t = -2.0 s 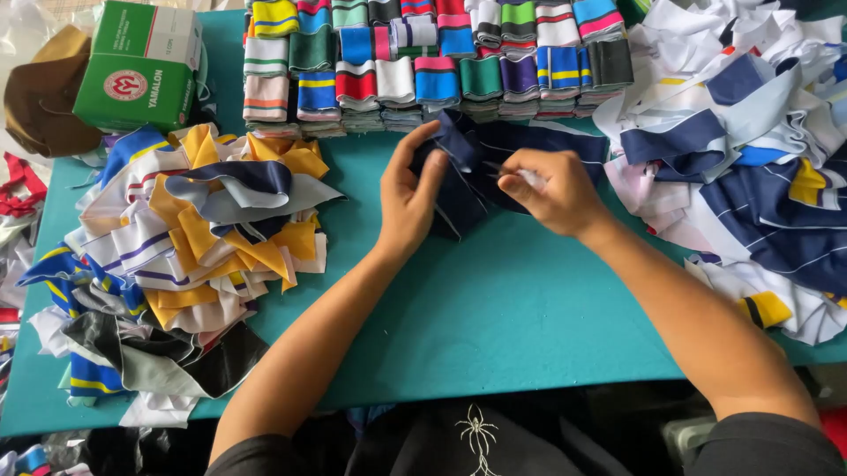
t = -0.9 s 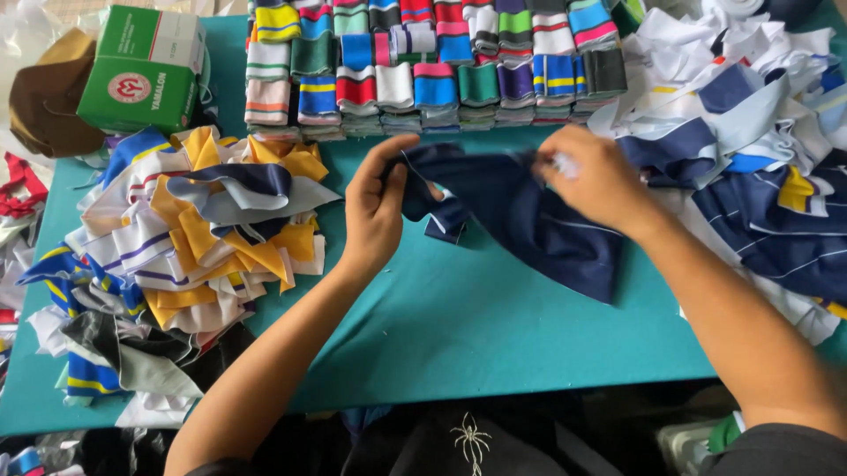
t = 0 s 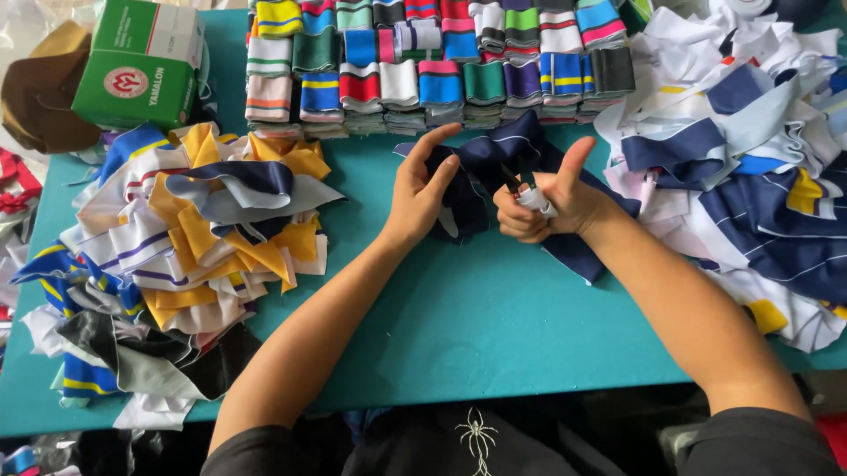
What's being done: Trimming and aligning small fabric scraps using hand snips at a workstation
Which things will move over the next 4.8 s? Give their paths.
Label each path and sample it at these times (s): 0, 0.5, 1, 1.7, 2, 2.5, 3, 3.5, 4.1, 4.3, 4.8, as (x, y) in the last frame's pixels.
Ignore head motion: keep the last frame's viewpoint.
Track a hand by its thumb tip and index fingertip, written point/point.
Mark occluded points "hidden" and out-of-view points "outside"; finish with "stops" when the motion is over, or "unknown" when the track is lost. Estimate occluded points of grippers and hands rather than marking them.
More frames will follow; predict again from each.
white-handled thread snips: (525, 193) (517, 190) (500, 192) (497, 196) (499, 197) (500, 198) (501, 201) (495, 191) (497, 193) stops
navy pinstriped fabric piece: (523, 165) (530, 168) (548, 165) (560, 180) (563, 181) (565, 182) (567, 182) (568, 181) (570, 184) stops
navy strip with pale blue back: (461, 198) (459, 197) (454, 183) (456, 164) (460, 162) (463, 163) (465, 167) (463, 188) (466, 178) stops
left hand: (451, 155)/(455, 120) (448, 153)/(452, 116) (445, 150)/(432, 93) (470, 167)/(458, 90) (477, 174)/(466, 91) (481, 176)/(468, 93) (482, 177)/(470, 96) (471, 159)/(462, 98) (473, 166)/(471, 109) (479, 170)/(471, 107) (478, 174)/(468, 108)
right hand: (595, 141)/(527, 219) (561, 130)/(515, 210) (494, 149)/(481, 204) (496, 154)/(484, 204) (495, 157)/(507, 205) (496, 156)/(512, 197) (496, 156)/(511, 198) (491, 152)/(492, 205) (497, 152)/(489, 202) (502, 154)/(490, 203) (503, 157)/(494, 202)

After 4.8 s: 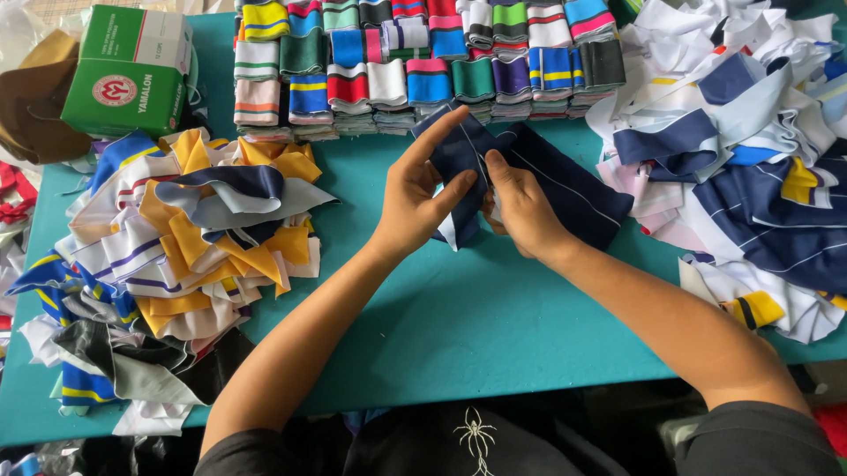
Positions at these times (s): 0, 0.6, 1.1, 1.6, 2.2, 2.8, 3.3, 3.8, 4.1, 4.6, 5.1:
white-handled thread snips: (492, 194) (495, 196) (498, 197) (500, 196) (504, 193) (507, 191) (508, 191) (510, 190) (510, 187) (510, 185) (500, 174)
navy pinstriped fabric piece: (564, 182) (562, 184) (565, 185) (568, 186) (569, 186) (565, 185) (569, 184) (573, 183) (572, 182) (569, 181) (551, 221)
navy strip with pale blue back: (459, 172) (462, 173) (466, 176) (470, 180) (475, 185) (476, 189) (475, 188) (478, 190) (479, 190) (478, 193) (460, 181)
left hand: (468, 173)/(455, 107) (478, 181)/(462, 110) (483, 186)/(465, 108) (487, 194)/(467, 105) (492, 202)/(470, 105) (491, 207)/(484, 120) (490, 209)/(487, 131) (490, 211)/(489, 131) (489, 212)/(488, 133) (489, 215)/(490, 135) (472, 179)/(445, 104)
right hand: (494, 154)/(487, 200) (496, 154)/(496, 204) (499, 151)/(501, 202) (500, 149)/(497, 200) (506, 145)/(495, 194) (508, 146)/(496, 195) (508, 146)/(502, 197) (514, 141)/(497, 197) (516, 138)/(497, 197) (518, 141)/(501, 195) (470, 174)/(476, 169)

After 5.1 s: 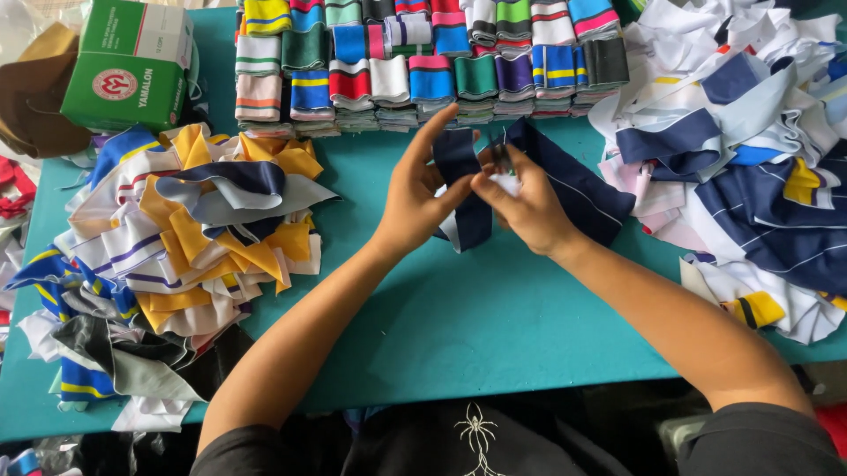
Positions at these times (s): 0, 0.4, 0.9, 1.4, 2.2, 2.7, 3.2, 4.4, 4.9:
white-handled thread snips: (503, 172) (493, 189) (519, 139) (559, 120) (627, 72) (546, 92) (652, 14) (588, 87) (716, 51)
navy pinstriped fabric piece: (576, 185) (576, 185) (576, 185) (576, 185) (576, 185) (576, 185) (576, 185) (576, 185) (552, 197)
navy strip with pale blue back: (463, 178) (438, 177) (482, 175) (470, 143) (479, 125) (480, 126) (518, 80) (537, 117) (670, 98)
left hand: (474, 177)/(449, 101) (404, 125)/(399, 103) (492, 153)/(507, 108) (412, 127)/(406, 134) (379, 147)/(380, 150) (472, 140)/(478, 116) (493, 171)/(499, 155) (464, 178)/(466, 140) (490, 182)/(476, 175)
right hand: (473, 171)/(479, 167) (458, 220)/(485, 215) (481, 171)/(513, 172) (531, 166)/(511, 141) (587, 109)/(587, 94) (499, 117)/(511, 100) (596, 9)/(619, 25) (581, 106)/(555, 90) (653, 87)/(692, 53)

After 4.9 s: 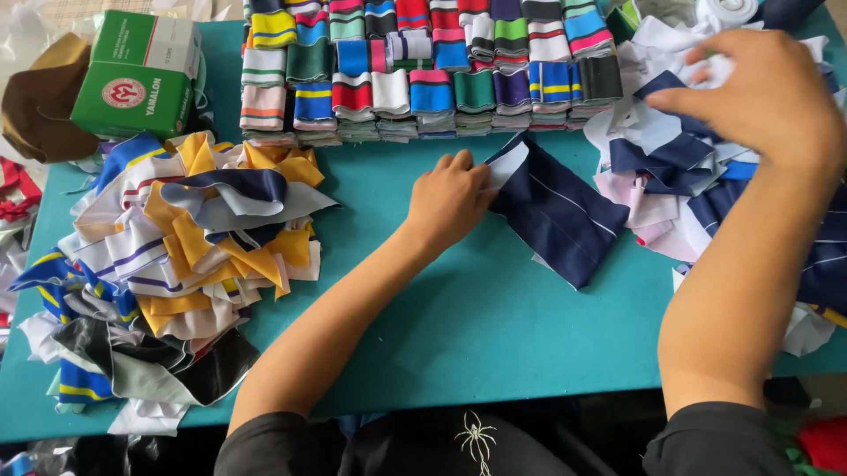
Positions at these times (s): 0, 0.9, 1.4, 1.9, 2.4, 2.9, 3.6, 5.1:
white-handled thread snips: (712, 69) (583, 65) (542, 100) (587, 68) (562, 72) (590, 80) (699, 57) (521, 153)
navy pinstriped fabric piece: (553, 208) (551, 176) (465, 212) (506, 155) (521, 171) (484, 113) (552, 95) (447, 162)
navy strip with pale blue back: (668, 112) (699, 106) stops
left hand: (492, 191)/(478, 184) (538, 247)/(545, 258) (454, 106)/(461, 125) (482, 101)/(531, 123) (495, 124)/(514, 127) (488, 128)/(474, 76) (529, 195)/(491, 91) (461, 175)/(459, 166)
right hand: (652, 102)/(689, 70) (529, 90)/(532, 61) (540, 76)/(520, 128) (547, 85)/(548, 82) (526, 76)/(525, 95) (571, 110)/(586, 118) (639, 98)/(619, 53) (499, 156)/(502, 166)

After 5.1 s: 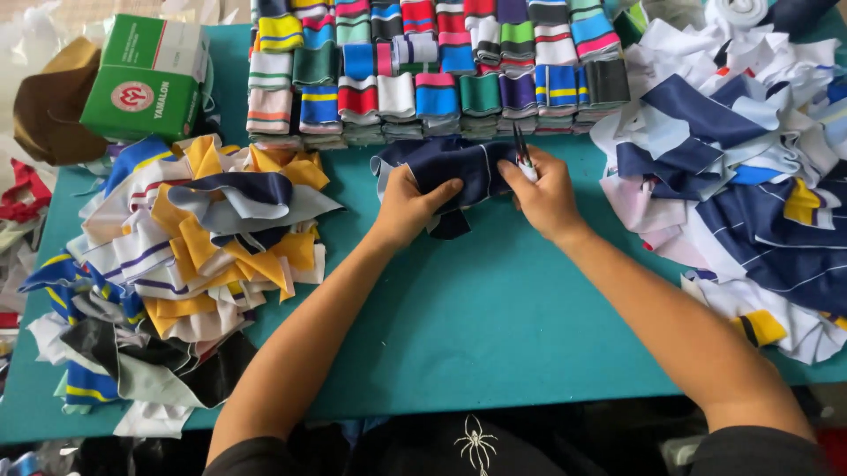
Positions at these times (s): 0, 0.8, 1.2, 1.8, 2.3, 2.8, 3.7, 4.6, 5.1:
white-handled thread snips: (524, 159) (533, 150) (531, 149) (534, 149) (513, 180) (531, 156) (565, 159) (528, 169) (531, 160)
navy pinstriped fabric piece: (450, 172) (452, 171) (451, 166) (443, 171) (438, 173) (445, 168) (492, 163) (476, 167) (466, 172)
left hand: (464, 182)/(462, 172) (467, 181)/(468, 141) (451, 170)/(468, 159) (450, 175)/(467, 157) (447, 177)/(464, 142) (475, 199)/(469, 134) (437, 160)/(438, 144) (466, 177)/(466, 189) (448, 182)/(444, 149)
right hand: (503, 162)/(505, 172) (508, 156)/(511, 158) (505, 155)/(506, 153) (510, 149)/(517, 173) (474, 183)/(480, 157) (502, 162)/(504, 166) (542, 165)/(529, 145) (499, 174)/(506, 183) (487, 175)/(508, 168)

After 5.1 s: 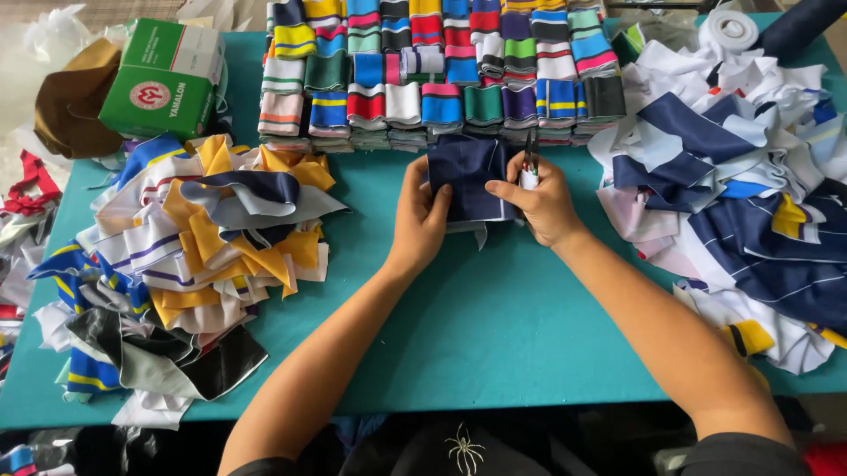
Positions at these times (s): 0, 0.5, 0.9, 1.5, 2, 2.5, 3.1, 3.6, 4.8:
white-handled thread snips: (529, 169) (532, 162) (518, 181) (528, 169) (529, 177) (497, 218) (522, 189) (504, 223) (485, 221)
navy pinstriped fabric piece: (467, 178) (480, 190) (469, 188) (469, 183) (465, 179) (458, 175) (467, 176) (462, 176) (468, 171)
left hand: (449, 188)/(446, 156) (461, 192)/(477, 174) (452, 185)/(473, 168) (456, 190)/(478, 179) (457, 193)/(462, 157) (451, 184)/(434, 136) (464, 198)/(470, 166) (448, 179)/(435, 139) (459, 190)/(438, 147)
right hand: (487, 182)/(507, 176) (502, 188)/(503, 164) (479, 193)/(483, 158) (490, 174)/(495, 154) (504, 175)/(514, 160) (472, 217)/(472, 206) (493, 188)/(501, 187) (503, 186)/(481, 210) (489, 191)/(473, 234)

